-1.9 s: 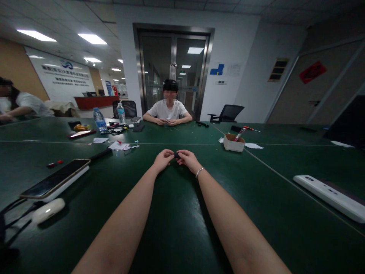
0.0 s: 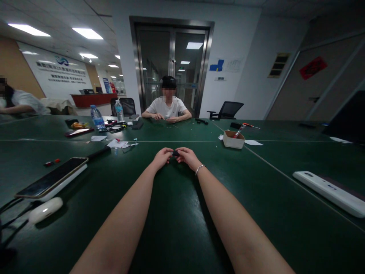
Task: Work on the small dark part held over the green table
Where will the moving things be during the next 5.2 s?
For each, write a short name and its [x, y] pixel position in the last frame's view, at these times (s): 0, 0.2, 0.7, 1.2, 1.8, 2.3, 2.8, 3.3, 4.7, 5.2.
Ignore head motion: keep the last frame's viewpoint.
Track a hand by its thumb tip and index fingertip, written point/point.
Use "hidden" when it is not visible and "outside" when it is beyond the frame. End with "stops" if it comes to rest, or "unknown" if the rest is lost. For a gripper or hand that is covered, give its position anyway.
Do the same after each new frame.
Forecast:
left hand: [172, 152]/[173, 151] [171, 152]/[173, 152] [170, 151]/[173, 151] [171, 151]/[174, 152] [174, 154]/[173, 150] [174, 152]/[173, 153] [169, 148]/[168, 158] [170, 149]/[170, 150] stops

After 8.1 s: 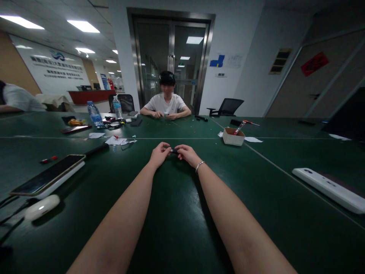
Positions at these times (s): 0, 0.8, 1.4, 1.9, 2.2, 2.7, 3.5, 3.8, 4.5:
left hand: [171, 148]/[170, 148] [166, 145]/[167, 150] [171, 147]/[170, 154] [169, 146]/[168, 156] [166, 146]/[165, 155] [170, 147]/[170, 154] [169, 145]/[170, 153] [172, 149]/[172, 150] [170, 149]/[170, 145]

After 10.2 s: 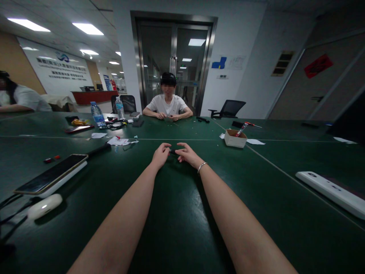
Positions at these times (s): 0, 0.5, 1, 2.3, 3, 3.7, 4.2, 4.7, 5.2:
left hand: [168, 149]/[171, 147] [169, 149]/[171, 146] [170, 147]/[170, 152] [171, 150]/[172, 149] [172, 152]/[173, 150] [174, 153]/[173, 150] [174, 152]/[174, 150] stops

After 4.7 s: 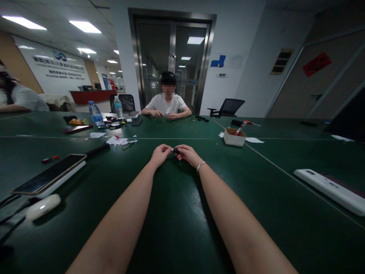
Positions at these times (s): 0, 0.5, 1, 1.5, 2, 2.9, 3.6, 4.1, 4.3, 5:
left hand: [171, 148]/[171, 149] [171, 149]/[171, 150] [171, 148]/[170, 152] [171, 147]/[169, 156] [169, 145]/[167, 156] [171, 149]/[172, 149] stops

